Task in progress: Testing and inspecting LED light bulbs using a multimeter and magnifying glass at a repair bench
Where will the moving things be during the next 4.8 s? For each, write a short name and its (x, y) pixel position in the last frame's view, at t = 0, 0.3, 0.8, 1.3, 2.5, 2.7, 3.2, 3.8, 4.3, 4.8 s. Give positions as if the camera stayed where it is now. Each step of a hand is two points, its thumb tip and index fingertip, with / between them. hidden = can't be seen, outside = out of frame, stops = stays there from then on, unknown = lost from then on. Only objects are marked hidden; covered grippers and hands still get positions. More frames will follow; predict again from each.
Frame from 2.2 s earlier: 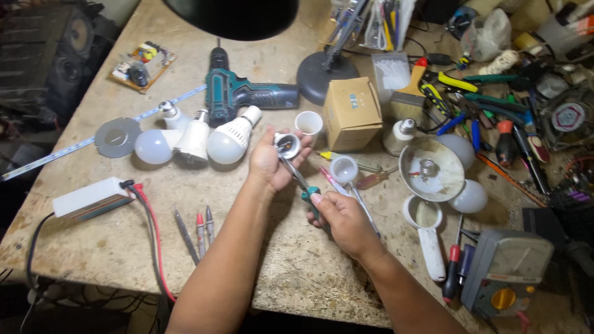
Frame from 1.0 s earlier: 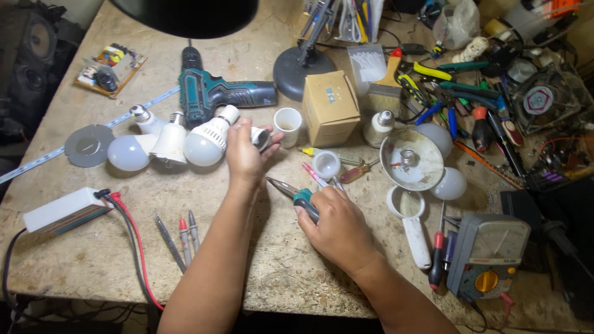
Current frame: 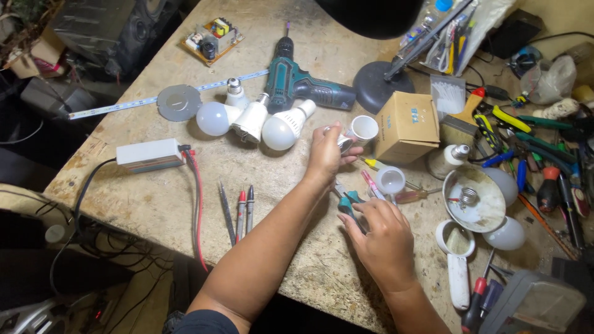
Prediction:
small white bulb socket adapter: (344, 142) (336, 145) (335, 144) (335, 143) (334, 145) (334, 144) (344, 146) (347, 142) (362, 146) hidden
large stained LED bulb without dome: (447, 161) (447, 161) (463, 152) (451, 191) (386, 194) (389, 192) (403, 186) (223, 142) (228, 151) (228, 151)
left hand: (336, 124)/(337, 127) (332, 124)/(332, 129) (332, 123)/(331, 128) (332, 123)/(332, 128) (331, 124)/(332, 130) (331, 124)/(332, 130) (340, 130)/(340, 133) (338, 128)/(339, 135) (351, 131)/(358, 139) (325, 119)/(339, 111)
right hand: (340, 218)/(353, 207) (431, 178)/(444, 171) (475, 152)/(488, 150) (484, 173)/(462, 165) (407, 168)/(378, 169) (409, 170)/(382, 170) (433, 173)/(396, 163) (211, 155)/(216, 135) (249, 138)/(252, 116) (258, 112)/(257, 89)

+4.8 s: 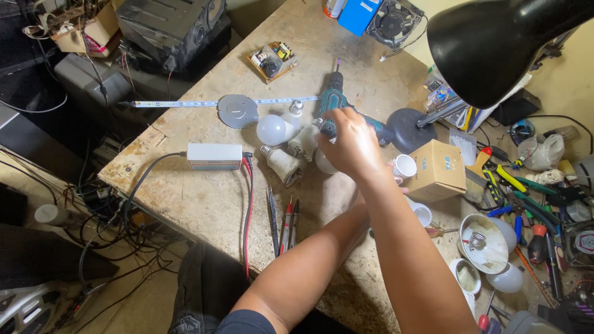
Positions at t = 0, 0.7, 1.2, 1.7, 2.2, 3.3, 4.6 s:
small white LED bulb without dome: (293, 114) (372, 144) (400, 186) (414, 206) (449, 225) (427, 223) (443, 205)
left hand: (371, 155)/(381, 149) (351, 144)/(351, 128) (382, 165)/(376, 166) (381, 160)/(374, 164) (376, 166)/(379, 173) (387, 158)/(375, 157) (408, 192)/(411, 162)
right hand: (323, 139)/(325, 119) (373, 120)/(359, 114) (410, 168)/(405, 168) (426, 193)/(422, 193) (464, 210)/(453, 204) (445, 211)/(435, 209) (464, 217)/(455, 214)

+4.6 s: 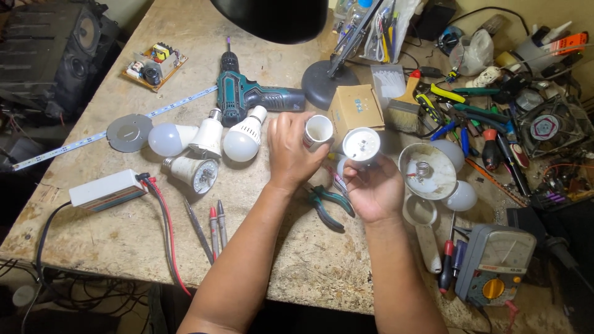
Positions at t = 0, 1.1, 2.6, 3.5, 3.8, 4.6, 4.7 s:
small white LED bulb without dome: (361, 147) (365, 157) (361, 154) (365, 136) (371, 134) (308, 190) (295, 194)
small white plastic jar with red label: (317, 132) (319, 135) (320, 136) (323, 128) (323, 122) (284, 207) (282, 209)
left hand: (326, 145)/(312, 114) (339, 143)/(313, 123) (339, 145)/(315, 122) (349, 135)/(316, 113) (353, 128)/(318, 108) (301, 206)/(276, 182) (298, 208)/(272, 181)
right hand: (378, 152)/(371, 151) (380, 149)/(365, 146) (376, 151)/(361, 146) (381, 147)/(373, 145) (381, 145)/(375, 143) (287, 211)/(295, 173) (284, 219)/(294, 171)

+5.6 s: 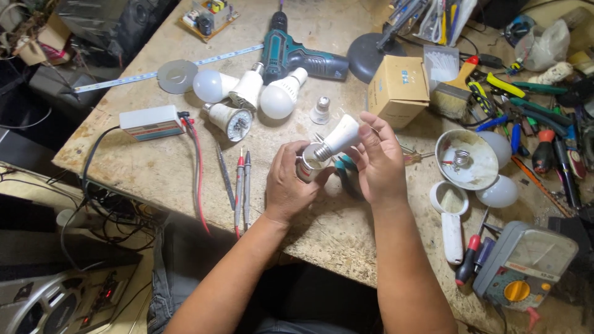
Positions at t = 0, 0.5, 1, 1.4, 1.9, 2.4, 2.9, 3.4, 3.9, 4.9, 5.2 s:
small white LED bulb without dome: (339, 137) (334, 146) (338, 146) (335, 145) (333, 145) (333, 144) (332, 146) (330, 148) (329, 152) (336, 132) (348, 125)
left hand: (336, 169)/(308, 142) (332, 168)/(319, 151) (330, 167)/(322, 152) (321, 164)/(323, 162) (328, 168)/(317, 150) (330, 169)/(316, 152) (327, 171)/(311, 151) (318, 169)/(308, 154) (309, 166)/(305, 151) (323, 167)/(320, 144) (333, 170)/(302, 138)
right hand: (365, 126)/(365, 117) (359, 133)/(354, 120) (360, 140)/(356, 117) (362, 140)/(356, 119) (361, 140)/(355, 119) (363, 135)/(355, 120) (367, 130)/(352, 125) (364, 132)/(350, 127) (349, 143)/(340, 125) (336, 154)/(349, 140) (350, 143)/(369, 121)

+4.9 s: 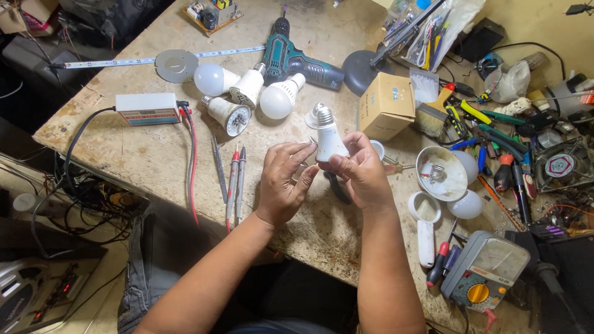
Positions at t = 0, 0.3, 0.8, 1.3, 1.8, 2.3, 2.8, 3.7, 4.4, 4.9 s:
small white LED bulb without dome: (329, 137) (340, 132) (326, 153) (302, 158) stops
small white plastic jar with red label: (307, 163) (306, 164) (305, 164) (299, 167) (293, 169) stops
black power cord with plug: (69, 153) (69, 153) (69, 153) (69, 153) (69, 153) (129, 218) (57, 236) (17, 266) (70, 223) (99, 199)
left hand: (318, 167)/(317, 146) (324, 172)/(299, 139) (324, 172)/(296, 137) (319, 185)/(301, 165) (101, 219)/(74, 209) (138, 229)/(139, 227) (52, 243)/(65, 233) (98, 332)/(101, 332) unknown
right hand: (329, 157)/(341, 146) (343, 148)/(361, 130) (311, 169)/(346, 122) (358, 135)/(349, 135) (352, 133)/(351, 135) (280, 178)/(284, 173) (113, 283)/(121, 254) outside unknown

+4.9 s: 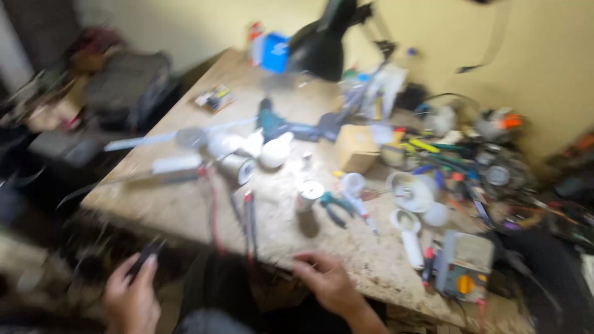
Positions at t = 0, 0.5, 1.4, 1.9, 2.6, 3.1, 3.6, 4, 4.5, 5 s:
black power cord with plug: (144, 260) (141, 265) (147, 269) (151, 266) (156, 262) (78, 220) stops
red and gray test probe: (248, 218) (248, 218) (248, 218) (248, 218) (248, 218) (255, 223) (297, 239) (327, 245) (321, 244) (300, 231)
black and gray test probe: (253, 218) (253, 218) (253, 218) (253, 218) (253, 218) (253, 218) (265, 229) (269, 225) (307, 240) (321, 231)
left hand: (164, 246)/(151, 242) (140, 271)/(132, 273) (158, 266)/(148, 268) (162, 263)/(154, 265) (164, 261)/(154, 264) (178, 293)/(151, 293) (274, 242)/(264, 231) (276, 234)/(265, 220) (306, 250)/(302, 247) (301, 246)/(296, 237)
right hand: (295, 268)/(293, 261) (307, 260)/(306, 257) (246, 241)/(248, 230) (245, 238)/(247, 232) (251, 234)/(254, 230) (252, 233)/(261, 234) (299, 253)/(301, 246) (332, 261)/(326, 250) (315, 265)/(314, 248) (323, 258)/(320, 242)

